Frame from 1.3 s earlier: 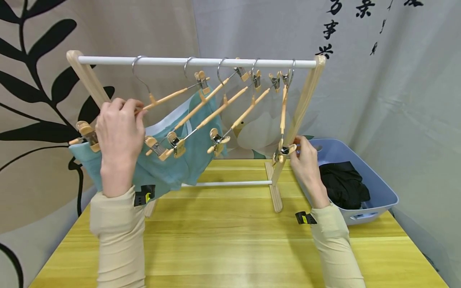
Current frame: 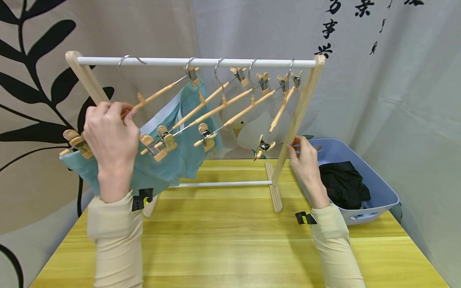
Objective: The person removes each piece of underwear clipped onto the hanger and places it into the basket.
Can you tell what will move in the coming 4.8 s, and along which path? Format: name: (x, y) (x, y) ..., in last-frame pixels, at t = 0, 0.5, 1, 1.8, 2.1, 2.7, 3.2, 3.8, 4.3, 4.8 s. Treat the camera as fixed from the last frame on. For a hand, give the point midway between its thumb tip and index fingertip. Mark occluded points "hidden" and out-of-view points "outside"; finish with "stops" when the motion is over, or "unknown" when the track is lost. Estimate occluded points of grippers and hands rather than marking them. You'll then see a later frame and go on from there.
teal underwear: (150, 162) (153, 164) (158, 170) (172, 178) (175, 180) (184, 183) (194, 187) (206, 191) (213, 196) (218, 198)
wooden clip hanger: (142, 104) (145, 111) (151, 124) (158, 141) (161, 143) (171, 147) (183, 150) (198, 156) (207, 163) (214, 167)
left hand: (127, 107) (131, 115) (132, 134) (139, 157) (145, 147) (159, 151) (170, 153) (184, 160) (193, 168) (199, 170)
right hand: (285, 142) (285, 141) (285, 142) (285, 142) (285, 142) (284, 144) (288, 142) (275, 142) (266, 145) (263, 147)

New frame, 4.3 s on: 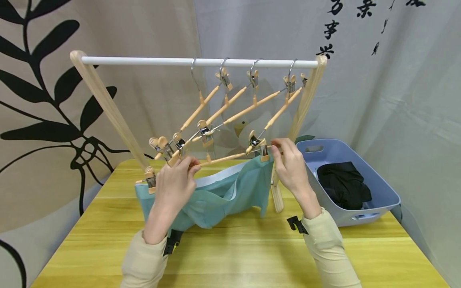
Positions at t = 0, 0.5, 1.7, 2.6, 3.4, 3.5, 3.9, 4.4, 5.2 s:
teal underwear: (215, 195) (219, 197) (224, 198) (212, 222) (208, 220) (207, 220) stops
wooden clip hanger: (209, 162) (215, 166) (220, 168) (220, 169) (224, 171) (224, 171) (225, 173) (226, 175) (231, 172)
left hand: (195, 167) (201, 169) (203, 170) (205, 170) (208, 172) (209, 172) (210, 174) (202, 172) (178, 170)
right hand: (267, 145) (264, 147) (270, 152) (271, 152) (243, 166) (237, 169) (233, 173) (234, 173) (240, 171)

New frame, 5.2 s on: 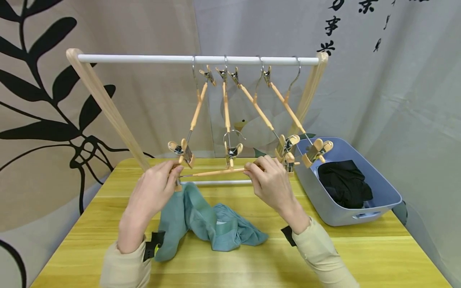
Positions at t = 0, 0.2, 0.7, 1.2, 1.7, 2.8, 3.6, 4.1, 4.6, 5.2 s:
teal underwear: (206, 222) (206, 222) (206, 222) (206, 222) (206, 222) (206, 222) (206, 222) (206, 222) (198, 238) (203, 242)
wooden clip hanger: (231, 171) (232, 171) (231, 171) (231, 171) (231, 171) (231, 171) (225, 176) (220, 175) (216, 174) (212, 174)
left hand: (178, 169) (179, 167) (176, 169) (174, 170) (173, 170) (182, 167) (214, 178) (208, 178) (205, 177) (201, 176)
right hand: (240, 170) (241, 170) (240, 170) (239, 170) (239, 170) (238, 171) (233, 173) (214, 199) (186, 236) (207, 238)

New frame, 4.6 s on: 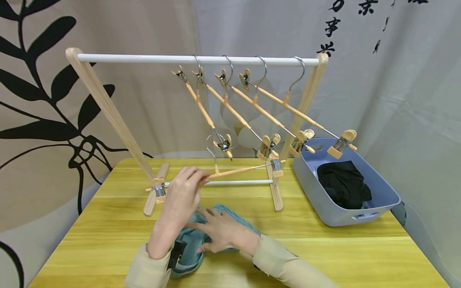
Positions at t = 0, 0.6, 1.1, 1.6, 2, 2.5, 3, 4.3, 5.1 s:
teal underwear: (199, 238) (203, 243) (236, 219) (321, 169) (347, 164) (349, 181) stops
wooden clip hanger: (217, 174) (213, 174) (200, 171) (193, 170) (193, 170) (192, 170) (191, 169) (187, 165) (171, 154)
left hand: (205, 177) (201, 176) (188, 173) (182, 173) (182, 173) (180, 173) (179, 173) (174, 169) (159, 159)
right hand: (186, 237) (206, 238) (241, 200) (335, 150) (369, 147) (352, 150) (312, 141) (288, 136) (288, 136)

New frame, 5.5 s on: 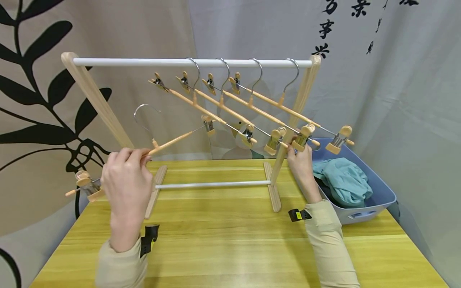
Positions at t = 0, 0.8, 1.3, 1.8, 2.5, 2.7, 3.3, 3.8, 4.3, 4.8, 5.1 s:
wooden clip hanger: (157, 149) (132, 140) (122, 138) (115, 130) (111, 116) (114, 112) (121, 102) (130, 101) (139, 109) (144, 109) (146, 109)
left hand: (142, 153) (116, 143) (104, 138) (94, 132) (88, 123) (93, 122) (100, 116) (112, 113) (125, 117) (132, 117) (135, 116)

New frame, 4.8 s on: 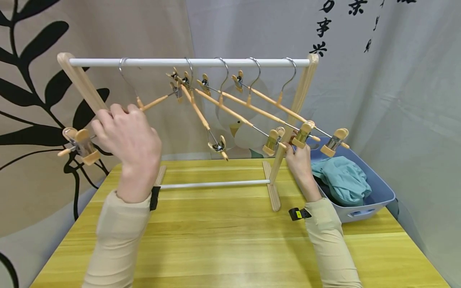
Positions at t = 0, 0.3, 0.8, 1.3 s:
left hand: (129, 118) (132, 117) (140, 117) unknown

